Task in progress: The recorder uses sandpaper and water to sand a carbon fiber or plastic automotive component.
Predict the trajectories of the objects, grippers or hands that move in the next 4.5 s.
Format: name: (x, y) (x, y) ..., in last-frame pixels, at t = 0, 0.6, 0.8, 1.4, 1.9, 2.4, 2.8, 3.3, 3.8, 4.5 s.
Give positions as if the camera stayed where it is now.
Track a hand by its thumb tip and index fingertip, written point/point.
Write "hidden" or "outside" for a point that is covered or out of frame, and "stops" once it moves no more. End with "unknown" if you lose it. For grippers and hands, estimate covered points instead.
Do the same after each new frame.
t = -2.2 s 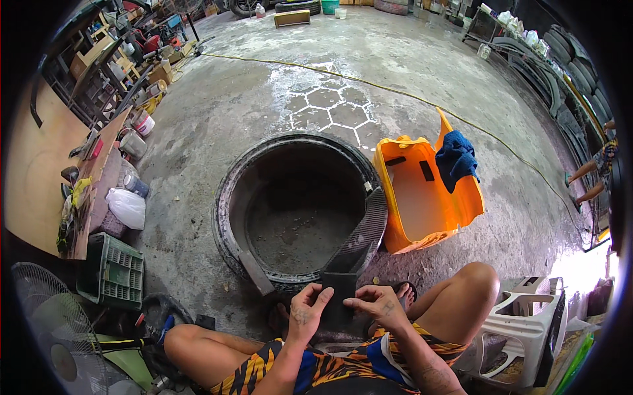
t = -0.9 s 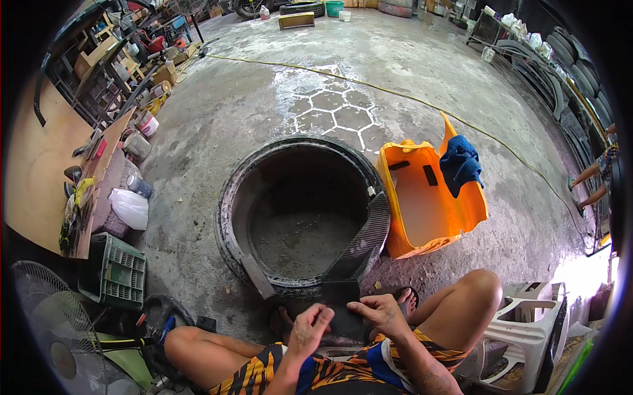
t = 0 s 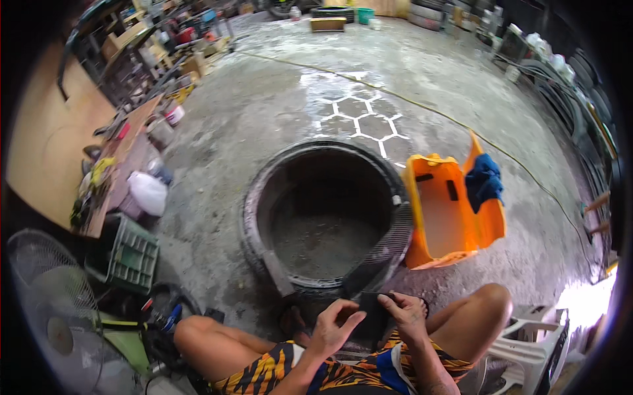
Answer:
dark sandpaper sheet: (371, 315) (382, 310) (372, 308) (387, 300) (370, 306) (374, 309) (373, 308) (366, 306) (377, 298) (362, 299)
brown sanding block: (278, 274) (278, 260) (265, 264) (383, 291) (356, 287) (361, 289) (362, 288) (352, 287) (351, 304) (351, 324)
left hand: (367, 314)/(360, 314) (294, 264)/(267, 257) (282, 273)/(262, 264) (392, 310)/(379, 275) (360, 298)/(350, 275) (364, 303)/(355, 276) (364, 304)/(355, 277) (356, 301)/(348, 276) (335, 286)/(348, 277) (353, 300)/(357, 286)
right hand: (384, 299)/(380, 304) (397, 293)/(391, 294) (388, 293)/(381, 292) (399, 291)/(391, 287) (391, 292)/(385, 292) (394, 290)/(388, 288) (394, 291)/(388, 290) (380, 307)/(380, 311) (392, 306)/(393, 307) (373, 309)/(373, 310)

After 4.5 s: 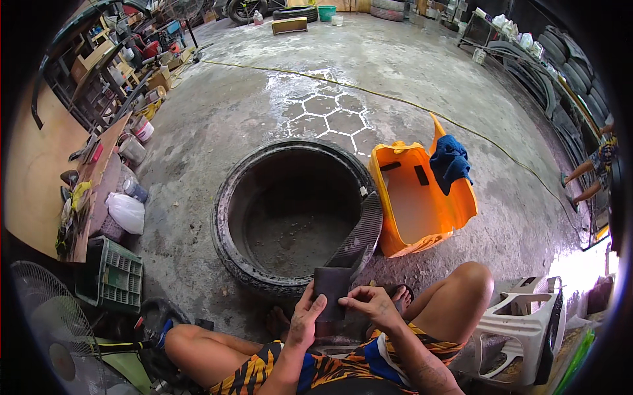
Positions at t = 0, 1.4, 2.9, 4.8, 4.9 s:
dark sandpaper sheet: (331, 292) (336, 291) (355, 272) (344, 301) (346, 299)
brown sanding block: (324, 318) (314, 304) (322, 317) (343, 305) (346, 303)
left hand: (321, 295)/(326, 281) (301, 291)/(320, 278) (306, 302)/(330, 296) (347, 320)/(342, 284) (350, 321)/(344, 282)
right hand: (343, 301)/(344, 303) (350, 298)/(350, 299) (371, 279)/(369, 284) (348, 301)/(346, 285) (347, 300)/(349, 283)

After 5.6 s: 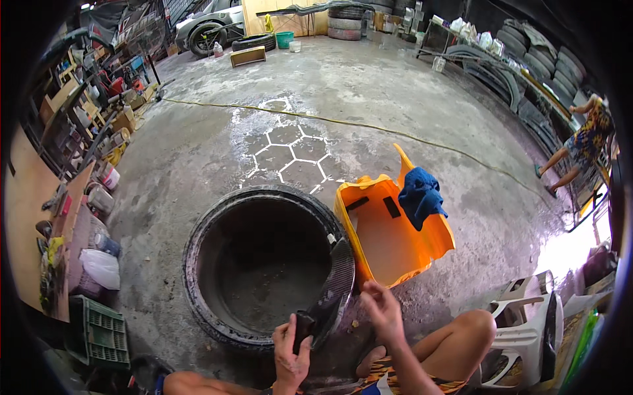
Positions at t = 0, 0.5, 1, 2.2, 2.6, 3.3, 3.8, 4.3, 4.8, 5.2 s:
dark sandpaper sheet: (304, 331) (289, 327) (294, 277) (288, 334) (295, 336) (322, 319) (323, 321) (297, 319) (313, 330) (321, 322)
brown sanding block: (303, 334) (290, 329) (299, 291) (287, 335) (294, 337) hidden hidden (297, 320) (314, 331) (321, 324)
long carbon fiber trim piece: (337, 282) (337, 282) (337, 282) (354, 381) (362, 376) (356, 377) (358, 377) (365, 370) (356, 365) (358, 363)
left hand: (310, 340)/(293, 317) (301, 336)/(282, 316) (287, 271)/(301, 270) (300, 340)/(289, 323) (302, 342)/(297, 326) (322, 327)/(325, 310) (324, 330)/(325, 314) (306, 320)/(297, 308) (318, 334)/(309, 318) (326, 331)/(320, 316)
right hand: (366, 298)/(370, 284) (384, 258)/(383, 264) (297, 273)/(294, 279) (325, 353)/(332, 327) (330, 356)/(333, 323) (325, 355)/(330, 320) (325, 357)/(328, 321) (324, 345)/(329, 310) (325, 348)/(329, 317) (327, 351)/(326, 319)

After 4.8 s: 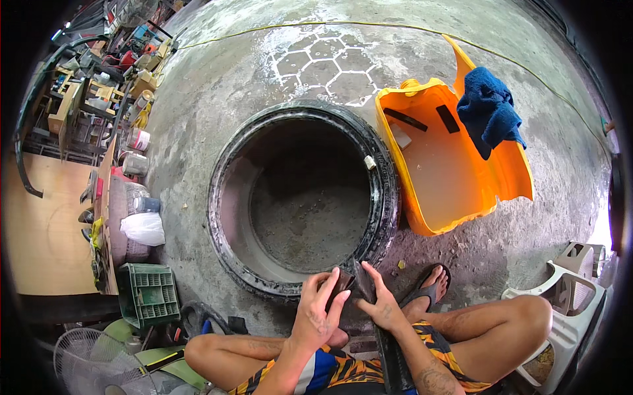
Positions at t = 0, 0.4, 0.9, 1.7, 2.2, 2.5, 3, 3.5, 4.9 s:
dark sandpaper sheet: (339, 287) (350, 277) (351, 242) (358, 247) (326, 261) (354, 248) (352, 268) (349, 264) (345, 269)
brown sanding block: (339, 288) (349, 280) (351, 243) (358, 248) (327, 262) (354, 249) hidden hidden hidden
left hand: (344, 293)/(336, 271) (355, 289)/(350, 268) (359, 243)/(354, 225) (368, 255)/(366, 235) (336, 264)/(333, 244) (363, 254)/(360, 234) (357, 273)/(356, 253) (358, 270)/(354, 249) (350, 274)/(350, 254)

